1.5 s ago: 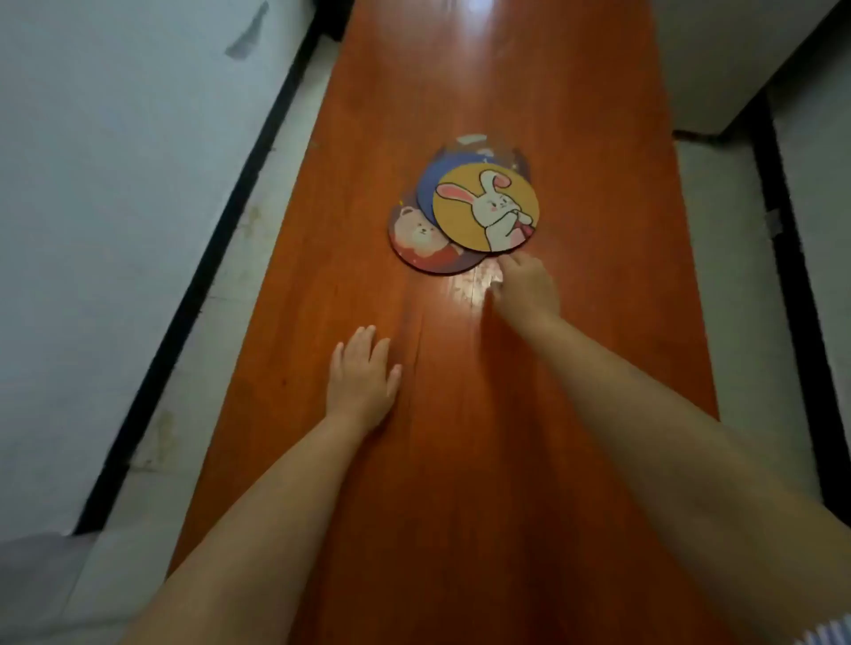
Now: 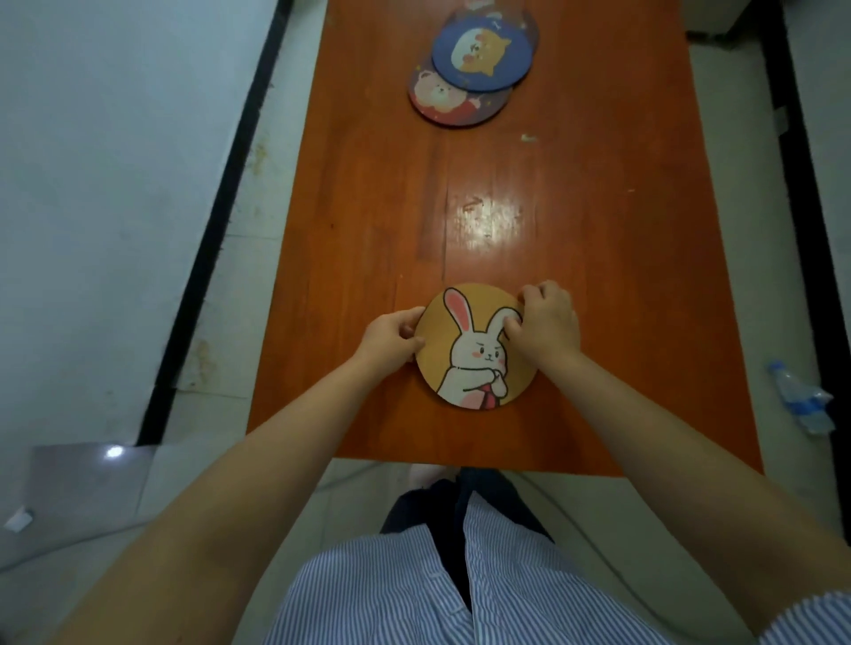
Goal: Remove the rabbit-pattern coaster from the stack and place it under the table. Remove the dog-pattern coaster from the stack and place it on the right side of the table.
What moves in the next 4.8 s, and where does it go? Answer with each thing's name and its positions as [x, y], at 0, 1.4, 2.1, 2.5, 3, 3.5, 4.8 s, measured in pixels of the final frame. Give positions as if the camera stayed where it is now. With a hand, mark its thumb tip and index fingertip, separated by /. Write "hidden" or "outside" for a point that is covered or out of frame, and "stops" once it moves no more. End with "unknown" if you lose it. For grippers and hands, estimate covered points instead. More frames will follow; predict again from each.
yellow rabbit coaster: [476, 346] [502, 354] stops
blue dog coaster: [481, 53] [481, 53] [481, 53] [481, 53] [481, 53] [481, 53] [450, 59]
left hand: [422, 336]/[422, 304] [444, 342]/[438, 327] [258, 320]/[257, 314] [83, 257]/[91, 252] [169, 130]/[183, 129] [327, 30]/[336, 36] [434, 33]/[450, 39]
right hand: [513, 312]/[525, 297] [542, 307]/[536, 303] [360, 286]/[361, 275] [217, 232]/[228, 215] [269, 133]/[283, 125] [400, 57]/[417, 59] [435, 77]/[457, 83]

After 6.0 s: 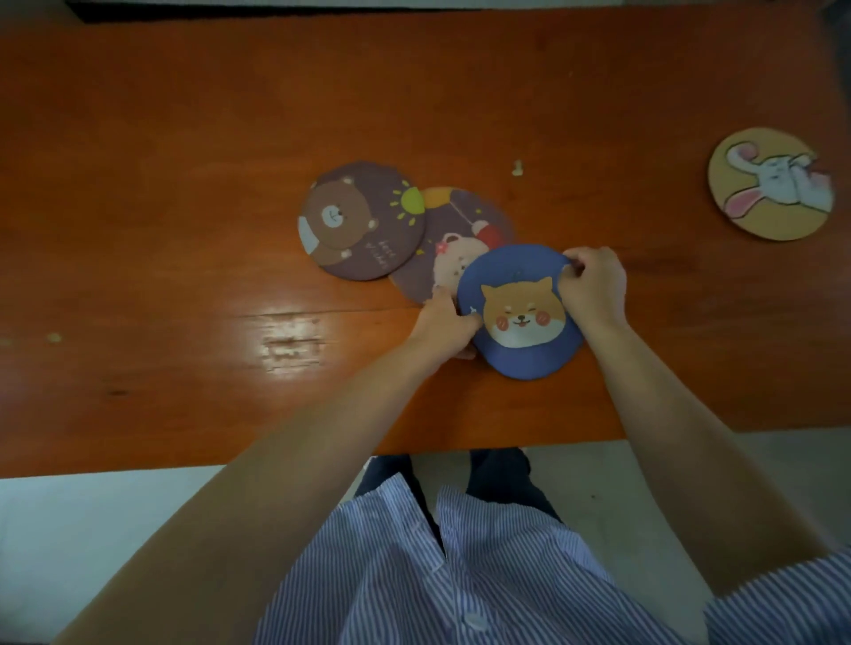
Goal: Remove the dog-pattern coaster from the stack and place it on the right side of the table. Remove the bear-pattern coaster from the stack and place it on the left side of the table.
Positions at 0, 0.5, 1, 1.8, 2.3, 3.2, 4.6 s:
blue dog coaster: [523, 311] [585, 318] [583, 332] stops
brown bear and sun coaster: [362, 221] [362, 221] [362, 221] [362, 221] [364, 221] [302, 329] [293, 355]
left hand: [481, 311]/[468, 295] [526, 312]/[517, 305] [522, 328]/[512, 313] [434, 286]/[423, 285] [319, 213]/[297, 200] [245, 351]/[229, 354] [241, 362]/[220, 358]
right hand: [572, 265]/[566, 254] [629, 282]/[628, 282] [614, 297]/[619, 287] [539, 269]/[546, 252] [393, 218]/[429, 194] [333, 270]/[319, 249] [340, 281]/[344, 267]

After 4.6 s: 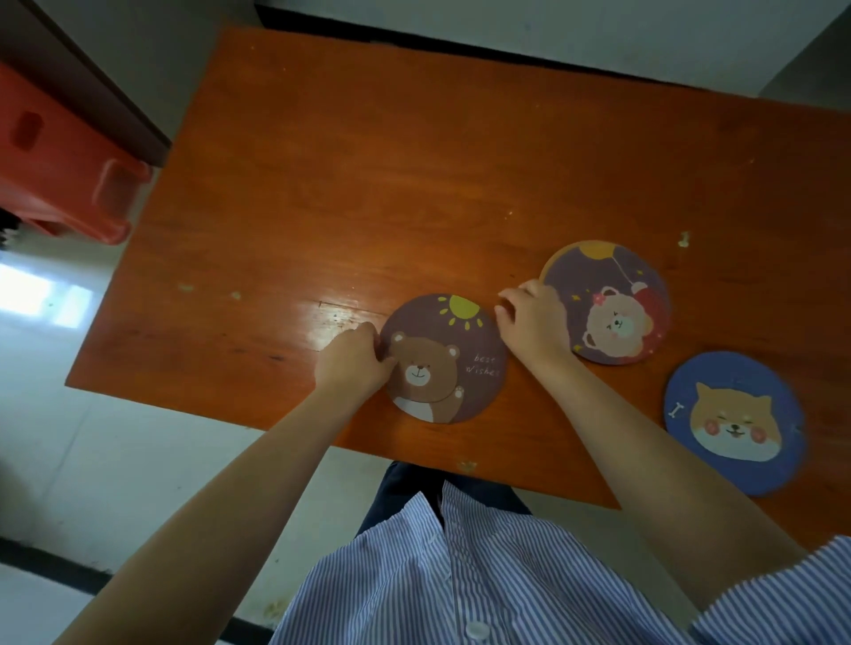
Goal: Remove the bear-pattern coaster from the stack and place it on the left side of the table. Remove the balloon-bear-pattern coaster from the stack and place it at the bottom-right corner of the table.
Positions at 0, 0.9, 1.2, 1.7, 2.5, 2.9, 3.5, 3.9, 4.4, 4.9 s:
purple balloon-bear coaster: [606, 303] [612, 304] [610, 302] [584, 270] [266, 322] [78, 329] [63, 194] [153, 132] [217, 173] [252, 198]
left hand: [395, 352]/[375, 343] [562, 315]/[548, 327] [550, 309]/[549, 304] [522, 294]/[525, 304] [198, 329]/[205, 329] outside/[15, 329] [4, 175]/[16, 181] [132, 92]/[149, 97] [236, 123]/[253, 132] [289, 156]/[300, 164]
right hand: [504, 300]/[506, 288] [678, 278]/[669, 278] [666, 269]/[672, 273] [639, 257]/[641, 245] [315, 300]/[327, 308] [134, 308]/[121, 318] [113, 195]/[106, 199] [191, 157]/[169, 163] [232, 211]/[226, 224] [256, 250]/[238, 257]

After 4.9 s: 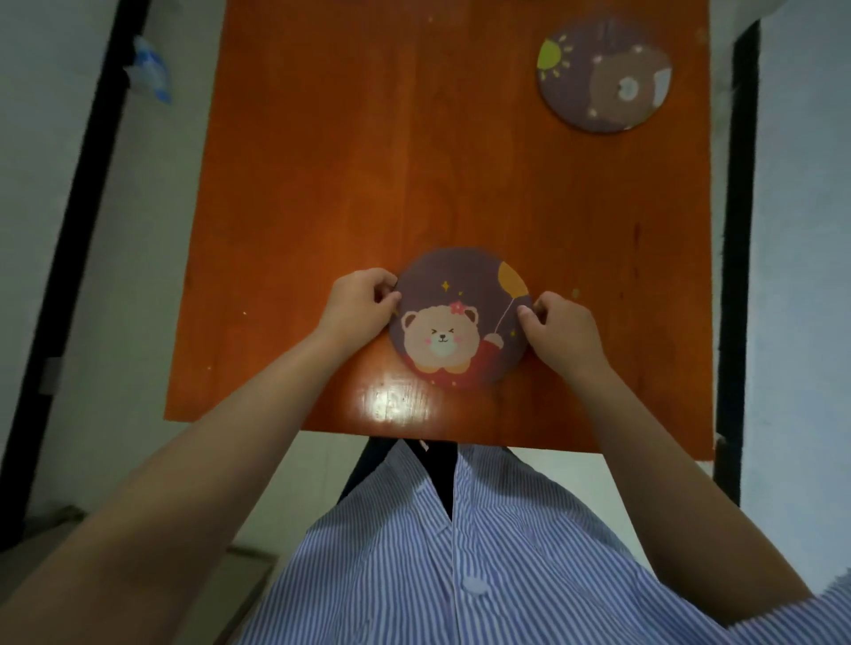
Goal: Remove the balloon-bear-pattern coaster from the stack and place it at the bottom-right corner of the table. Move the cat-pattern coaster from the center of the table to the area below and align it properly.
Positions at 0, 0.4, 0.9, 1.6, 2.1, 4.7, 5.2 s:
left hand: [393, 287]/[395, 281] [398, 279]/[401, 273] [399, 281]/[403, 275] [396, 264]/[388, 258] [280, 213]/[289, 201] outside outside
right hand: [520, 303]/[533, 322] [530, 308]/[534, 324] [527, 309]/[536, 326] [517, 288]/[532, 294] [340, 211]/[360, 184] outside outside

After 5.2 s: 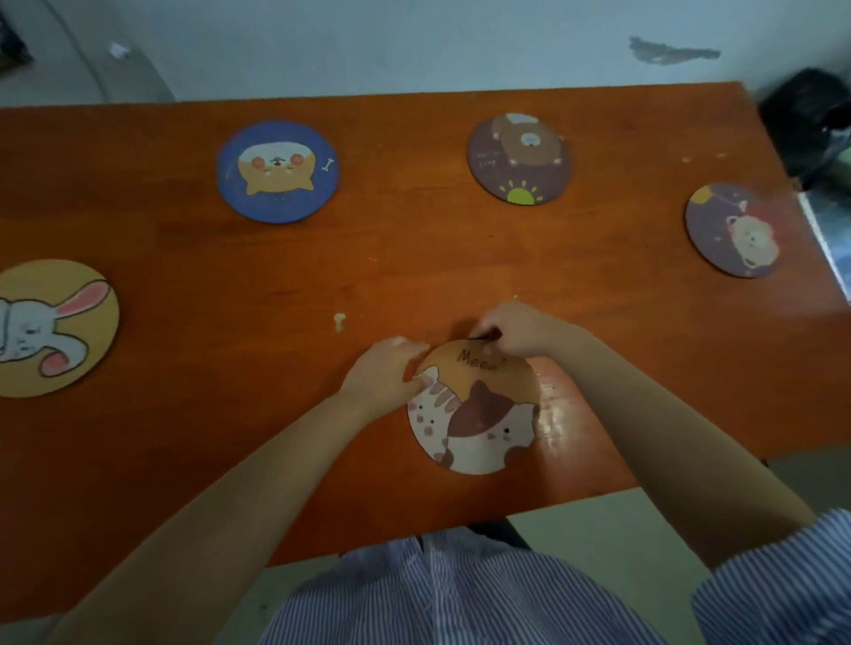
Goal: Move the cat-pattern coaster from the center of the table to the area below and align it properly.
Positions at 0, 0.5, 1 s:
orange Meow cat coaster: [473, 406] [475, 425] [477, 401]
left hand: [430, 376]/[425, 345] [433, 414]/[410, 404] [411, 392]/[407, 394]
right hand: [483, 348]/[467, 337] [515, 415]/[528, 378] [522, 356]/[511, 351]

